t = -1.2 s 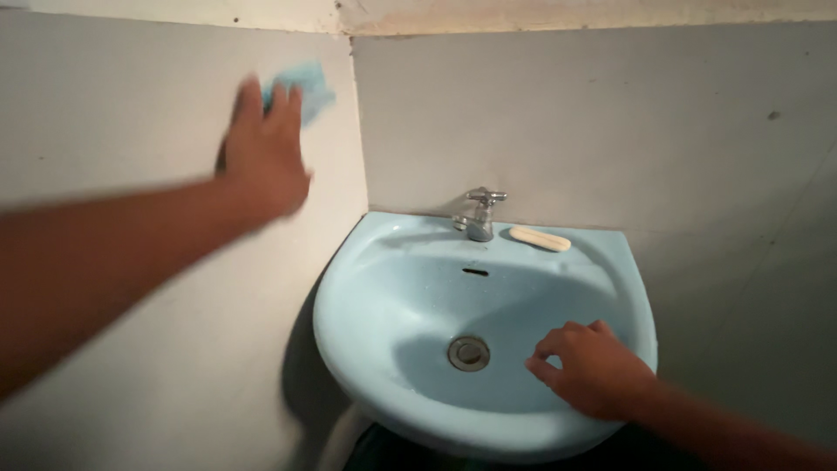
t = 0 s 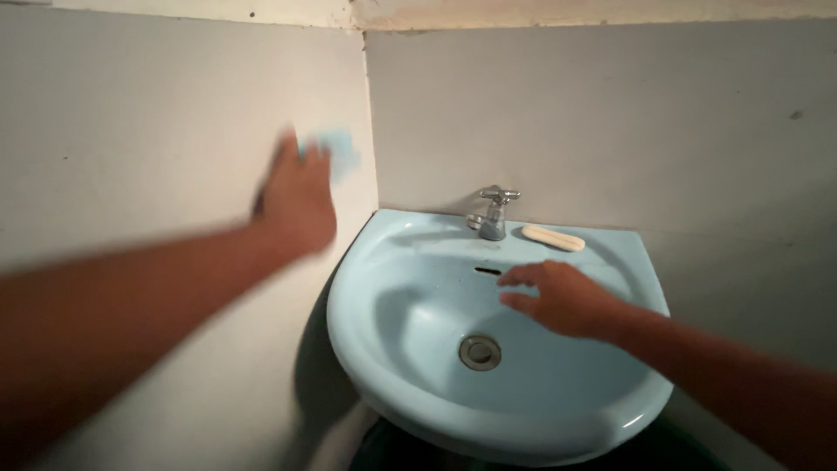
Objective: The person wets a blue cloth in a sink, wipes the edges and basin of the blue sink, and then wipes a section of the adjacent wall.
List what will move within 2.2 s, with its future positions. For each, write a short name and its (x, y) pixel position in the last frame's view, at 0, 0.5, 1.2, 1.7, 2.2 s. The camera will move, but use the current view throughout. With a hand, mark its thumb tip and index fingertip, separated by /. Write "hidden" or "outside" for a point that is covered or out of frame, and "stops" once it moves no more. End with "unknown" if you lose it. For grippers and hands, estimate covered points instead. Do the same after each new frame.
light blue cloth: (333, 153) (336, 88) (349, 167) (349, 112) (362, 84)
left hand: (326, 203)/(321, 164) (323, 153)/(317, 128) (335, 212)/(338, 174) (343, 163)/(340, 121) (340, 146)/(341, 117)
right hand: (504, 300)/(503, 286) (503, 299)/(502, 292) (498, 284)/(498, 280) (502, 275)/(502, 274) (510, 279)/(508, 285)

